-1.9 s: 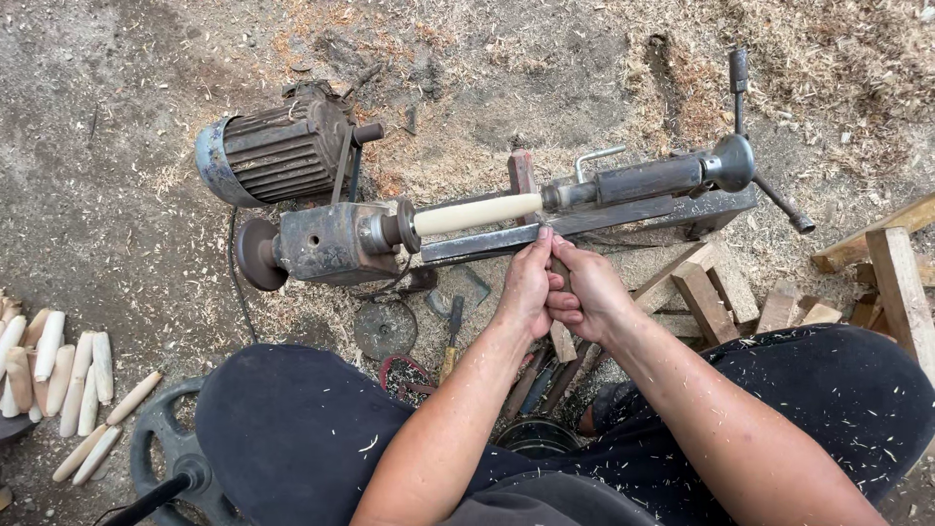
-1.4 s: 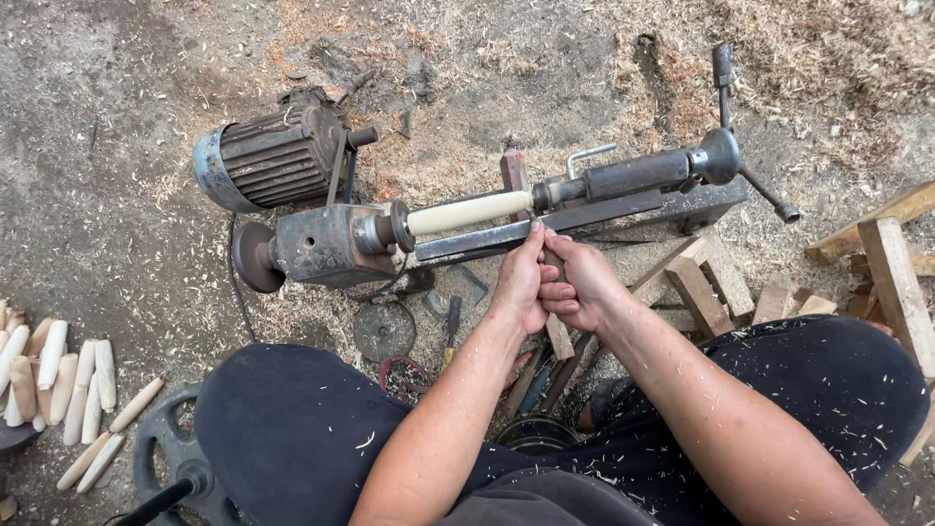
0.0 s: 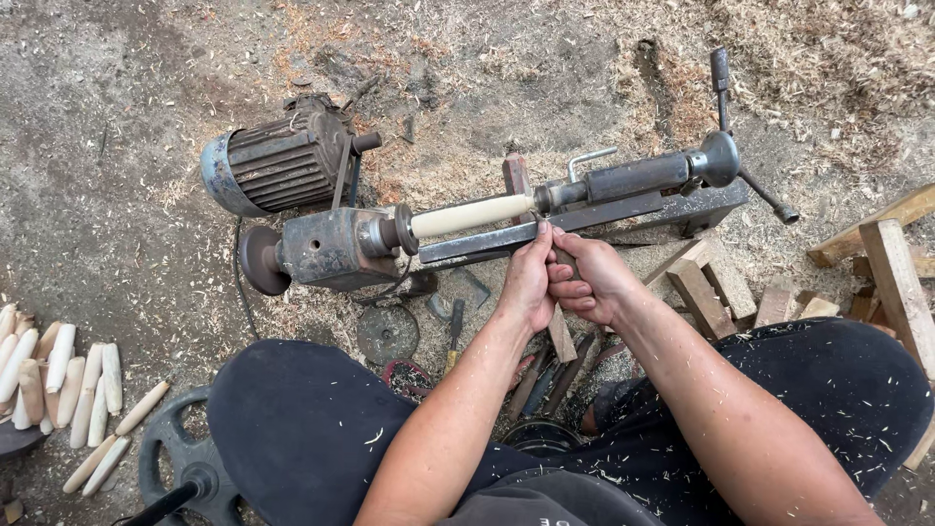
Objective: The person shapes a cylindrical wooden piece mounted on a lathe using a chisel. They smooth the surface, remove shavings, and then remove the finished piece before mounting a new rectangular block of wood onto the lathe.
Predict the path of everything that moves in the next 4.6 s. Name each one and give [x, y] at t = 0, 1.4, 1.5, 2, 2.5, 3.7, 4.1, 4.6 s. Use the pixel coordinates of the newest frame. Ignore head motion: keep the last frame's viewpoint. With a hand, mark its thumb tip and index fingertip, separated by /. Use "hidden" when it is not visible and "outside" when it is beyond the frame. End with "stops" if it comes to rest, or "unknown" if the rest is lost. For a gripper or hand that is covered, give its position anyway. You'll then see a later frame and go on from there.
small rectangular wood block: [562, 336] [562, 336] [562, 336] [562, 336] [562, 336] [562, 336] [532, 303] [538, 308]
left hand: [536, 225]/[550, 253] [537, 223]/[551, 251] [534, 226]/[554, 250] [535, 228]/[559, 248] [532, 225]/[545, 253] [479, 350]/[479, 348] [515, 362]/[495, 344] [501, 350]/[479, 331]
right hand: [558, 229]/[555, 254] [556, 228]/[557, 254] [554, 237]/[555, 264] [555, 233]/[555, 260] [551, 230]/[549, 258] [518, 327]/[527, 319] [544, 336]/[560, 332] [550, 351]/[571, 353]

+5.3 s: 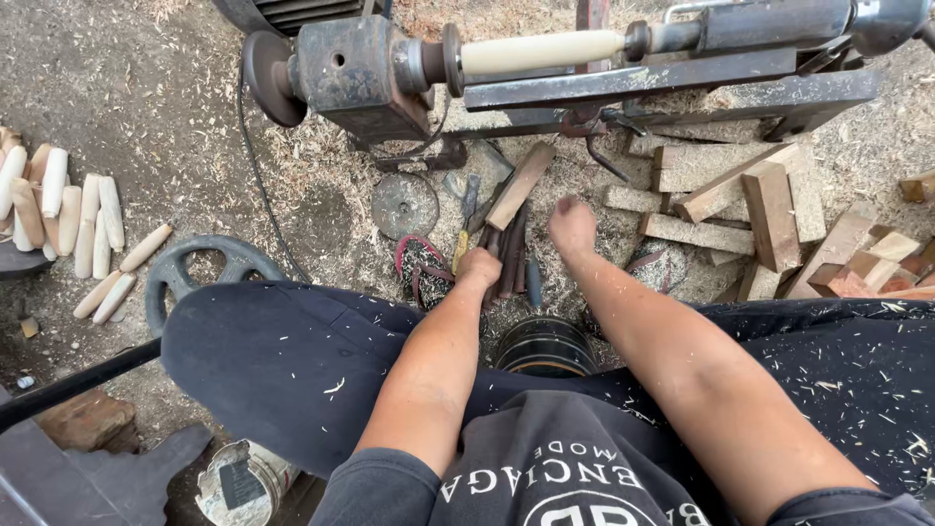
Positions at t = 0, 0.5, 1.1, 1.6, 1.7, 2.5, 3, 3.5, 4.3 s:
red-handled chisel: hidden hidden hidden [575, 268] [580, 264] [512, 157] [508, 148] stops
small rectangular wood block: [520, 186] [524, 185] [585, 235] stops
blue-handled chisel: [533, 278] [533, 278] [535, 239] [575, 293] stops
left hand: [495, 261]/[488, 260] [518, 265]/[514, 253] [545, 275]/[515, 257] [591, 247]/[584, 265] [606, 251]/[600, 270] [496, 117]/[527, 122] [491, 114]/[518, 149] [495, 111]/[520, 145] [505, 103]/[526, 142]
right hand: [546, 210]/[550, 206] [521, 172]/[550, 166] [609, 237]/[638, 208] [587, 242]/[609, 263] [579, 228]/[579, 261] [522, 135]/[510, 167] [504, 120]/[503, 152] [508, 117]/[507, 147] [512, 109]/[528, 160]

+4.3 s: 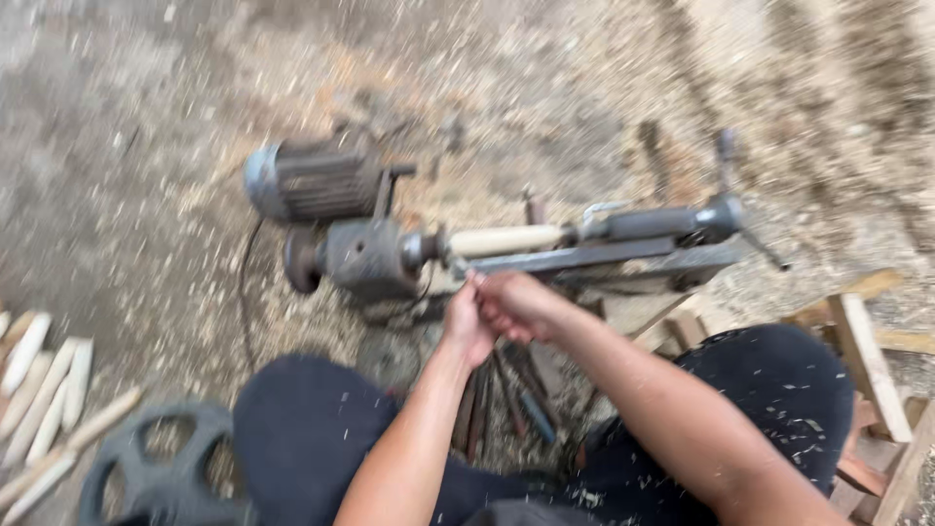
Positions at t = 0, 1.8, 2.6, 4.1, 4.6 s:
red-handled chisel: [479, 292] [570, 347] stops
long brown-handled gouge: hidden hidden hidden [476, 311] [505, 310]
right hand: [481, 272]/[495, 304] [533, 383]/[538, 354] [513, 379]/[525, 358] [481, 283]/[468, 284] [511, 278]/[495, 286]

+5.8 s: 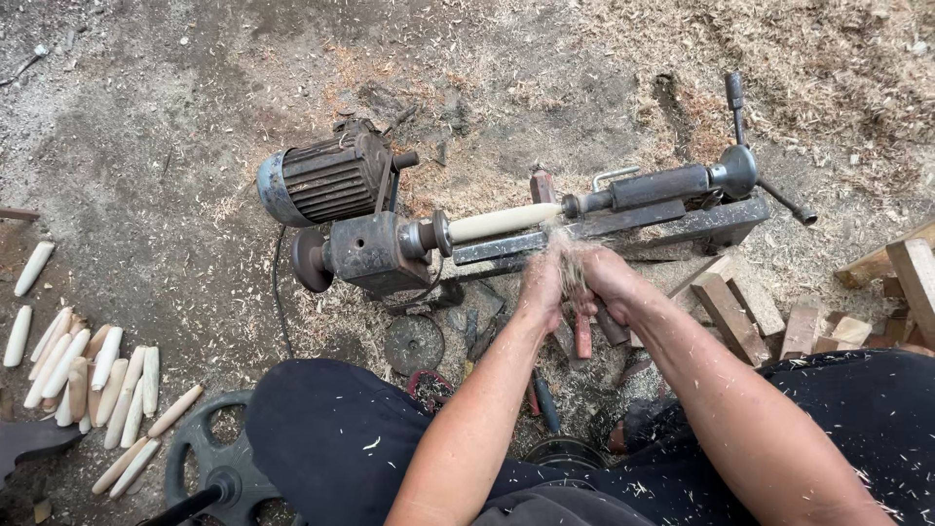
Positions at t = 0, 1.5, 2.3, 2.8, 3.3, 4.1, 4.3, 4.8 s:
long brown-handled gouge: [570, 285] [466, 308] [472, 311] [595, 312] [609, 328] [593, 370] stops
steel tool rest bar: [570, 234] [570, 234] [570, 234] [570, 234] [570, 234] [584, 295] [590, 302] [590, 302]
left hand: [554, 235]/[579, 255] [469, 259]/[486, 277] [475, 258]/[491, 276] [544, 270]/[560, 287] [562, 283]/[564, 278] [457, 330]/[447, 327] [455, 319]/[446, 312] [479, 323]/[473, 322]
right hand: [569, 244]/[557, 262] [471, 264]/[459, 279] [476, 269]/[465, 284] [577, 281]/[572, 291] [617, 321]/[628, 309] [591, 328]/[613, 334] [600, 361]/[622, 338] [571, 384]/[594, 364]

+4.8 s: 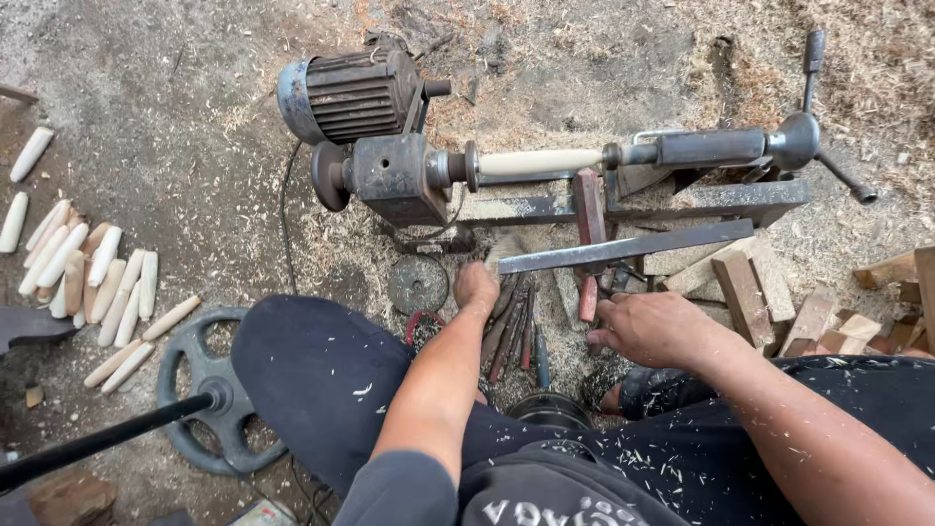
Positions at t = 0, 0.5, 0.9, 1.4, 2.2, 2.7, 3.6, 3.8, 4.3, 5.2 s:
gray sandpaper sheet: [484, 263] [489, 251] [545, 227] [539, 180] [557, 182] [521, 175] [574, 179] [562, 182] [525, 175] [505, 180]
left hand: [488, 277]/[483, 276] [486, 239]/[475, 227] [497, 204]/[514, 200] [504, 174]/[547, 164] [534, 167]/[551, 166] [497, 159]/[520, 145] [536, 178]/[560, 171] [525, 179]/[549, 175] [492, 174]/[523, 166] [495, 168]/[520, 155]
right hand: [586, 336]/[609, 324] [558, 255]/[564, 243] [580, 227]/[577, 242] [554, 200]/[546, 206] [568, 196]/[557, 200] [523, 195]/[513, 209] [572, 192]/[562, 205] [561, 188]/[551, 202] [521, 201]/[520, 227] [516, 215]/[511, 200]

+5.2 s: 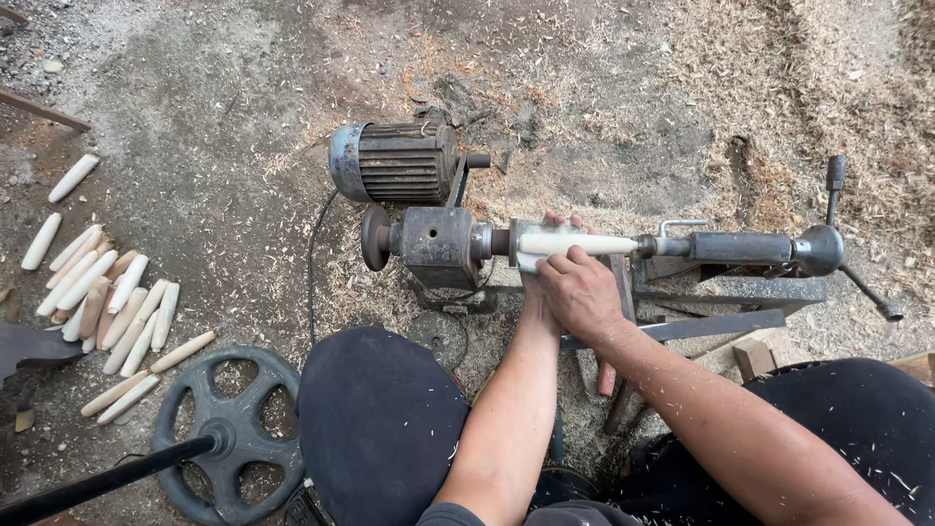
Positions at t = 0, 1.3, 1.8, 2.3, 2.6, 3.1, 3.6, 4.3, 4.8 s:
steel tool rest bar: [676, 329] [676, 329] [676, 329] [676, 329] [676, 329] [676, 329] [676, 329] [676, 329] [706, 304]
gray sandpaper sheet: [544, 247] [590, 251] [598, 252] [546, 249] [569, 249] [594, 250] [558, 250] [601, 269] [667, 357]
left hand: [525, 229]/[552, 220] [563, 225]/[588, 214] [571, 225]/[586, 232] [521, 223]/[541, 228] [545, 236]/[573, 233] [569, 226]/[588, 222] [530, 231]/[557, 225] [570, 254]/[608, 244] [626, 311]/[625, 329]
right hand: [549, 280]/[545, 265] [607, 312]/[608, 269] [610, 311]/[612, 268] [559, 300]/[565, 266] [576, 308]/[585, 274] [599, 305]/[609, 269] [569, 304]/[579, 269] [618, 319]/[623, 291] [826, 247]/[851, 274]

